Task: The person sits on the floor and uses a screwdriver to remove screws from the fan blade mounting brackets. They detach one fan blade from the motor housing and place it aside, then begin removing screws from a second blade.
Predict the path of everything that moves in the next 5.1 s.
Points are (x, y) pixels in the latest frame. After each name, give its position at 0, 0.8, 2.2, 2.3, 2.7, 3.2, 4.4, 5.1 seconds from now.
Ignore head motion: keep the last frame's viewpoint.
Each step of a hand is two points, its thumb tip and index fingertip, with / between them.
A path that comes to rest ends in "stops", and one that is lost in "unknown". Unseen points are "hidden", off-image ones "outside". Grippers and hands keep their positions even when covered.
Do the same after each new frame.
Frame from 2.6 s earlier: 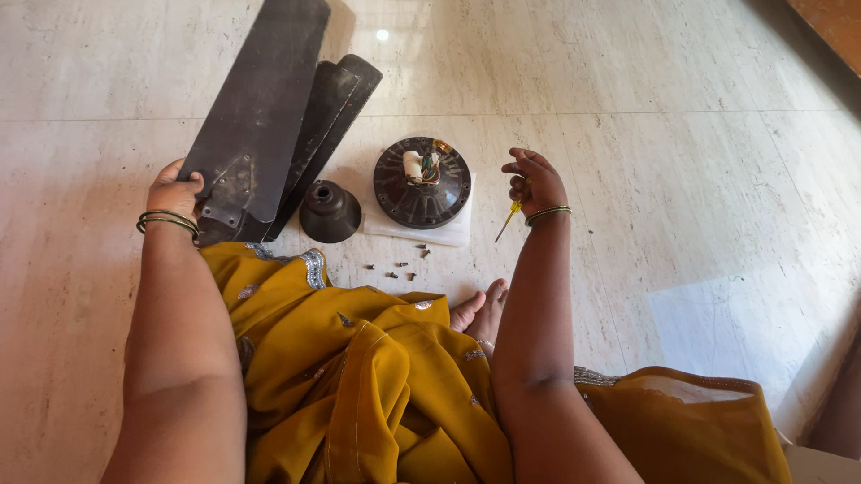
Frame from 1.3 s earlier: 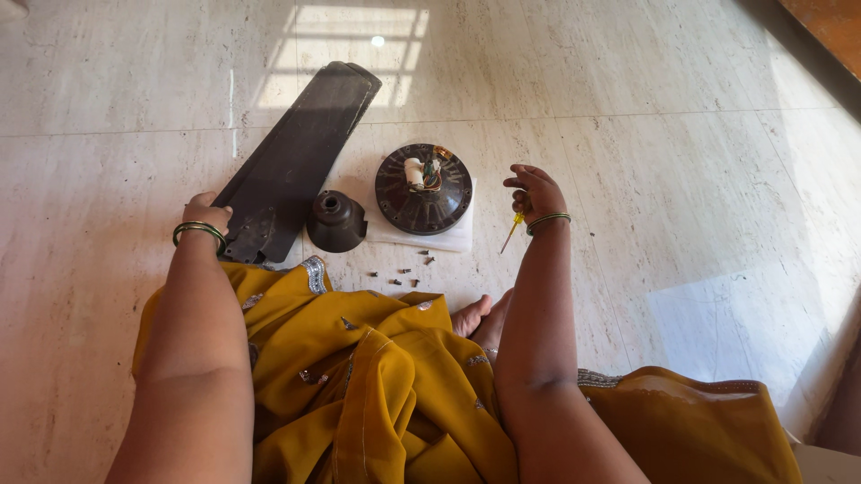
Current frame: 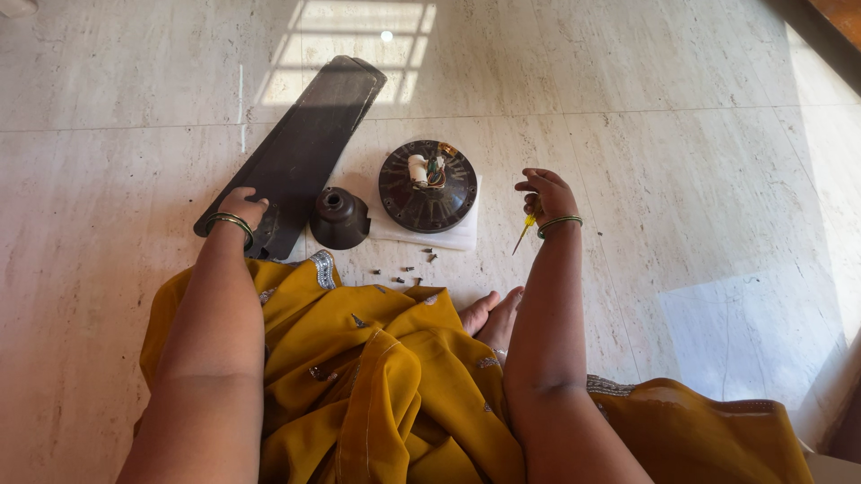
dark fan blade with pale scuff: (299, 153) (297, 149) (304, 138) (303, 136) (302, 124) (313, 119) stops
dark fan blade with rust marks: hidden hidden hidden hidden hidden (269, 117) (238, 95) (306, 87)
yellow screwdriver: (525, 230) (523, 231) (509, 254) (508, 254) (505, 258) hidden (505, 285) (509, 277)
left hand: (265, 203)/(250, 193) (234, 213)/(196, 227) (226, 214)/(210, 228) (226, 212)/(212, 226) (223, 195)/(222, 204) (229, 191)/(220, 184) (178, 179)/(181, 180) (237, 165)/(232, 164)
right hand: (529, 172)/(525, 171) (528, 172)/(524, 172) (526, 223)/(523, 225) (528, 224)/(525, 225) (534, 240)/(532, 242) (536, 253)/(549, 253) (538, 259)/(548, 256) (537, 260)/(540, 256)

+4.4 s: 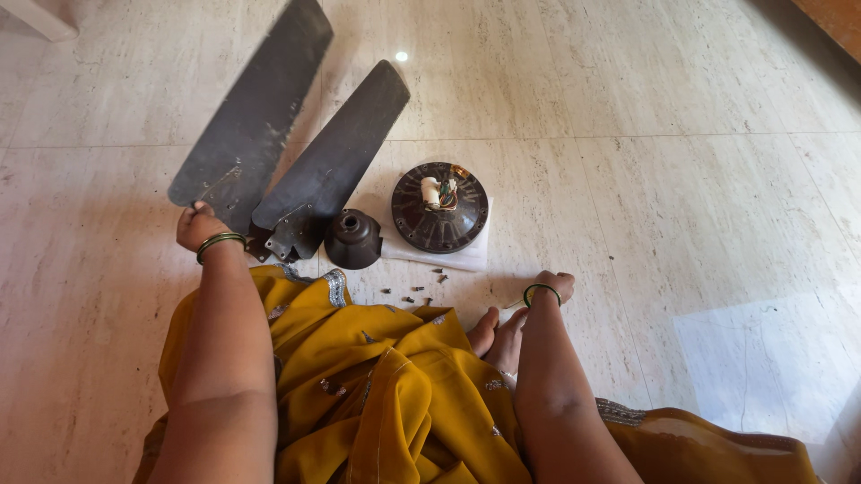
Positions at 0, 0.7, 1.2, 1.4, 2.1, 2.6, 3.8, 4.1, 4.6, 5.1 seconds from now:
dark fan blade with rust marks: (256, 118) (322, 110) (426, 120) (484, 131) (539, 228) (585, 262) (571, 256) stops
yellow screwdriver: (515, 304) (519, 296) (541, 278) (524, 276) (515, 289) (533, 300) (528, 309) (528, 312) (553, 325) (534, 330)
left hand: (196, 198)/(199, 199) (253, 185)/(248, 184) (337, 181)/(331, 179) (375, 187)/(371, 186) (438, 213)/(438, 209) (436, 232)/(435, 227) (436, 241)/(436, 243) (436, 241)/(435, 242) (428, 231)/(427, 233) (418, 227)/(420, 231)
right hand: (548, 278)/(559, 275) (548, 279)/(551, 275) (574, 253)/(571, 250) (536, 225)/(522, 230) (532, 249)/(530, 253) (561, 258)/(558, 262) (545, 264)/(543, 268) (545, 266)/(542, 269) (537, 290)/(535, 294) (539, 303)/(550, 306)

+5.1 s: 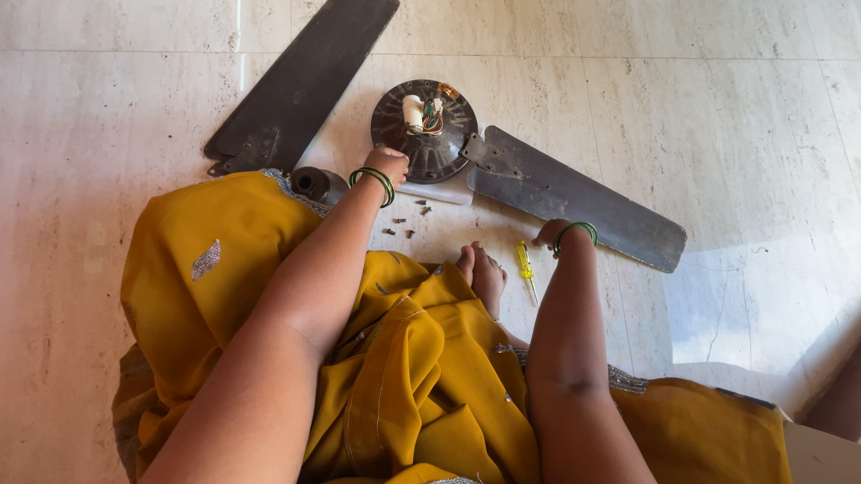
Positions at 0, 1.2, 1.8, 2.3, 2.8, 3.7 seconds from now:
dark fan blade with rust marks: (576, 196) (576, 196) (576, 196) (576, 196) (576, 196) (596, 211)
small dark screw: (425, 210) hidden hidden (424, 227) (478, 176) (506, 162)
left hand: (409, 157)/(410, 161) (394, 223)/(389, 199) (403, 244)/(393, 239) (413, 231)/(404, 229) (457, 199)/(449, 208) (498, 188)/(497, 196)
right hand: (532, 243)/(544, 246) (438, 222)/(431, 218) (435, 222)/(436, 215) (424, 226)/(426, 228) (484, 182)/(479, 175) (510, 163)/(509, 159)

